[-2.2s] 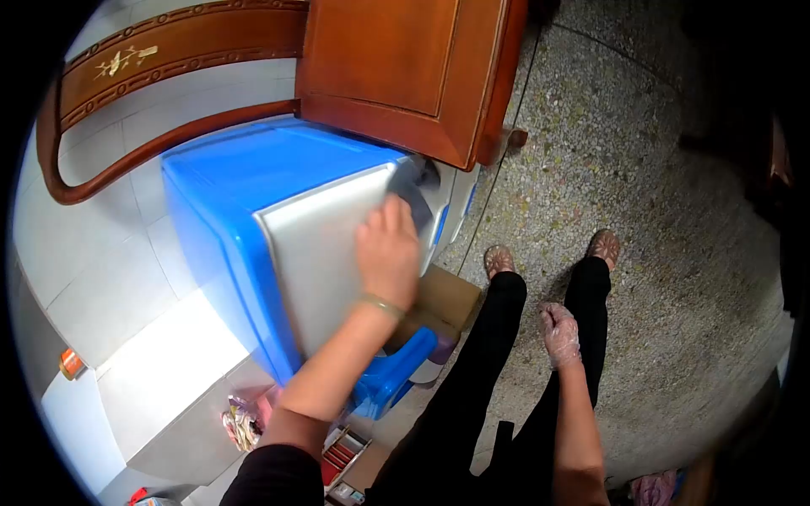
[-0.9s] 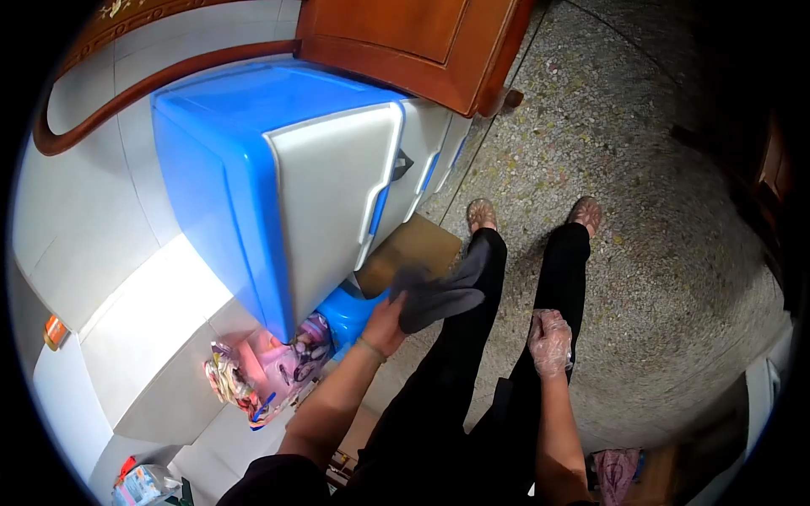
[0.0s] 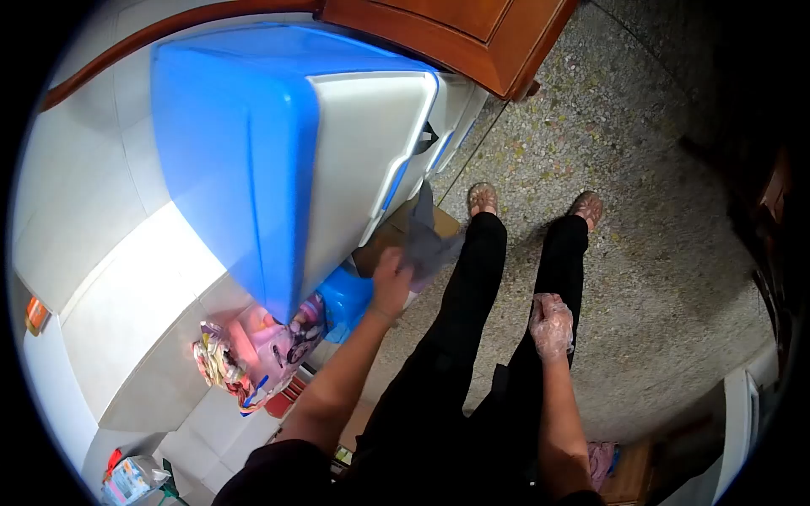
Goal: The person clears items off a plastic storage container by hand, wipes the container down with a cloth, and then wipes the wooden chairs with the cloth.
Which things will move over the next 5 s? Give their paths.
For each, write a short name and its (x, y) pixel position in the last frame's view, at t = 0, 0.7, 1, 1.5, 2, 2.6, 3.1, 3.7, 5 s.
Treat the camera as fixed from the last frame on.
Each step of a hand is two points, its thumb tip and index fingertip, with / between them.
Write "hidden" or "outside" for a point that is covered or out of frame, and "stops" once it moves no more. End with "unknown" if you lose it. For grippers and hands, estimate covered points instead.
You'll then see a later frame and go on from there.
dark gray cloth: (427, 247) (255, 227) (251, 215) (203, 131) (184, 167) (284, 272) (211, 205) (184, 89) (188, 87)
left hand: (400, 260)/(401, 247) (203, 290)/(180, 278) (245, 214)/(210, 200) (184, 135)/(166, 103) (166, 181)/(163, 181) (275, 285)/(257, 294) (192, 170)/(176, 189) (188, 86)/(161, 62) (164, 79)/(150, 63)
right hand: (542, 302)/(539, 298) (579, 330)/(575, 325) (614, 344)/(612, 340) (604, 309)/(601, 306) (542, 299)/(543, 294) (589, 339)/(594, 332) (596, 340)/(599, 331) (561, 333)/(566, 324) (667, 313)/(664, 305)

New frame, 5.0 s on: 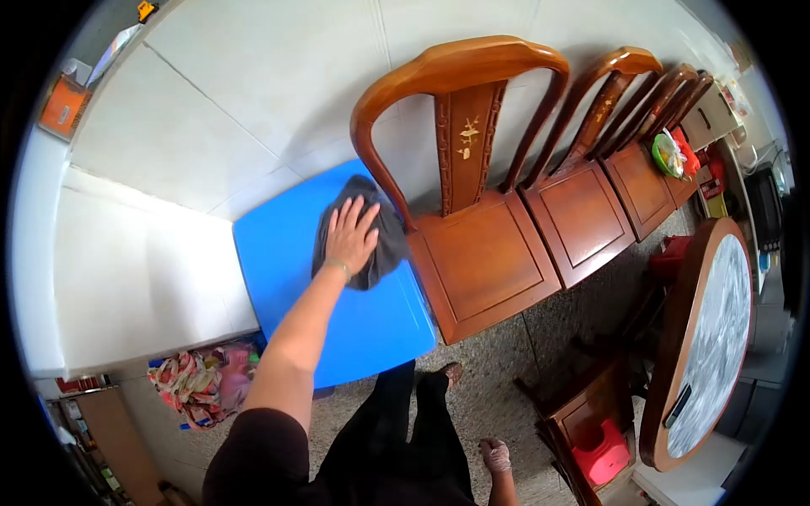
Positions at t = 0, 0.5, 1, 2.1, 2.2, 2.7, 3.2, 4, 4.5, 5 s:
dark gray cloth: (362, 235) (288, 213) (271, 216) (287, 236) (318, 271) (362, 231) (386, 261) (494, 261) (512, 204) (525, 245)
left hand: (373, 232)/(375, 206) (273, 205)/(264, 200) (255, 199)/(260, 199) (308, 266)/(295, 248) (341, 311)/(330, 291) (390, 235)/(363, 205) (403, 293)/(392, 264) (479, 288)/(482, 269) (503, 215)/(507, 192) (514, 241)/(526, 221)
right hand: (481, 442)/(479, 441) (458, 413)/(459, 413) (463, 410)/(463, 408) (491, 395)/(492, 397) (492, 396)/(492, 397) (500, 399)/(500, 401) (502, 405)/(501, 404) (498, 378)/(504, 364) stops

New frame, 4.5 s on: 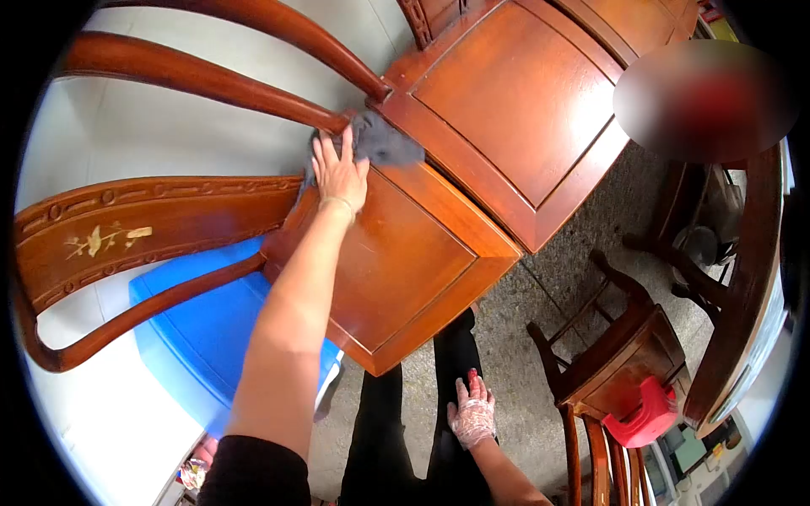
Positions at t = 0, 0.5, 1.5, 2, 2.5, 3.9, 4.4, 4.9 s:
dark gray cloth: (370, 143) (422, 206) (386, 339) (368, 179) (305, 247) (305, 258) (374, 262) (386, 160)
left hand: (364, 169)/(346, 131) (400, 207)/(403, 164) (407, 373)/(403, 341) (349, 171)/(328, 144) (294, 265)/(274, 251) (290, 248)/(268, 246) (385, 267)/(370, 237) (364, 129)/(360, 124)

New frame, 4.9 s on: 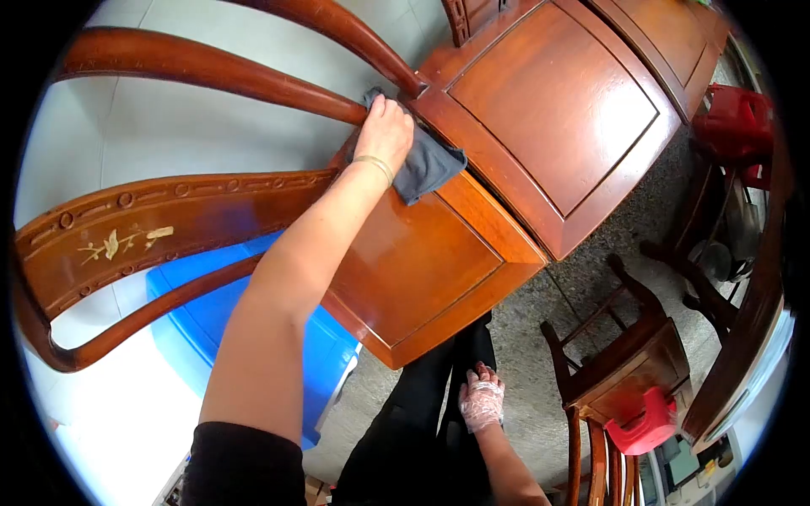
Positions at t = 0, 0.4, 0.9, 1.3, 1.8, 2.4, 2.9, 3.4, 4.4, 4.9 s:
dark gray cloth: (418, 158) (421, 162) (406, 159) (384, 238) (360, 217) (317, 175) (54, 278) (313, 204) (280, 93) (319, 128)
left hand: (396, 126)/(392, 120) (407, 136)/(404, 132) (372, 146)/(351, 122) (368, 264)/(361, 243) (362, 202)/(346, 177) (285, 203)/(299, 182) (46, 330)/(52, 288) (286, 216)/(292, 206) (306, 67)/(286, 74) (294, 119)/(287, 110)
right hand: (463, 387)/(470, 371) (458, 387)/(465, 371) (466, 383)/(473, 365) (492, 385)/(495, 371) (507, 373)/(510, 361) (510, 367)/(513, 356) (510, 363)/(511, 351) (507, 363)/(510, 355) (507, 366)/(506, 360) (508, 364)/(509, 354)

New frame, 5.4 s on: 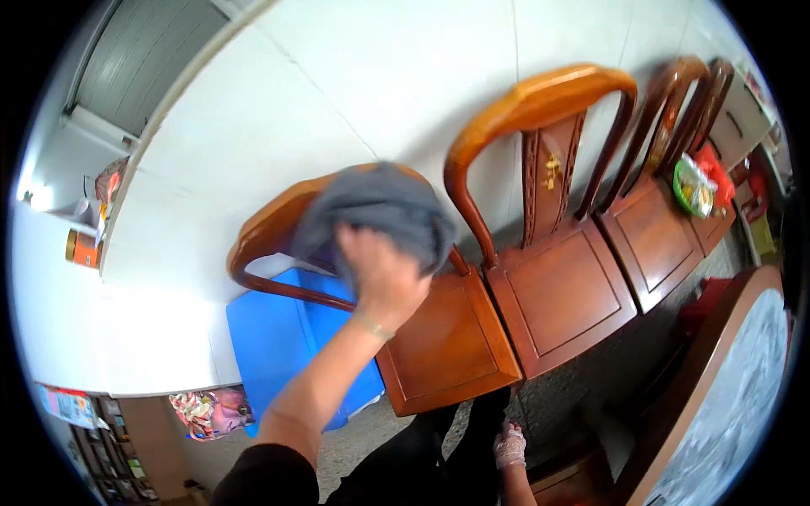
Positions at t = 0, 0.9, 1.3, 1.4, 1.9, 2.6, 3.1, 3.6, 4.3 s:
dark gray cloth: (377, 218) (264, 295) (298, 260) (314, 264) (270, 306) (308, 302) (317, 285) (375, 306) (307, 322)
left hand: (423, 268)/(409, 246) (280, 291)/(276, 282) (311, 249)/(310, 248) (332, 248)/(331, 253) (280, 313)/(261, 299) (321, 303)/(315, 302) (329, 303)/(328, 299) (378, 319)/(376, 319) (288, 361)/(300, 341)
right hand: (498, 434)/(504, 424) (516, 448)/(522, 443) (511, 454)/(516, 447) (508, 453)/(512, 447) (509, 454)/(514, 450) (489, 451)/(493, 448) (484, 448)/(486, 442) (484, 459)/(487, 454) (501, 463)/(504, 458)

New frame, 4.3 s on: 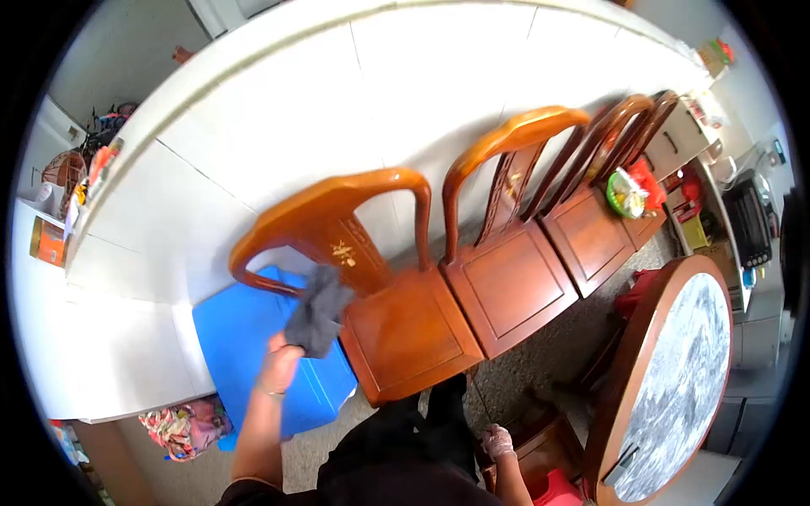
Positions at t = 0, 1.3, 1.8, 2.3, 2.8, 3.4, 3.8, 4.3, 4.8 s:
dark gray cloth: (318, 311) (555, 130) (554, 117) (519, 199) (539, 245) (513, 236) (529, 226) (533, 223) (527, 226)
left hand: (301, 352)/(311, 330) (567, 124)/(560, 109) (562, 150)/(563, 142) (528, 216)/(525, 210) (543, 271)/(540, 263) (525, 252)/(520, 244) (534, 223)/(529, 214) (534, 232)/(533, 222) (527, 236)/(530, 229)
right hand: (484, 432)/(485, 429) (632, 363)/(653, 349) (641, 330)/(657, 310) stops

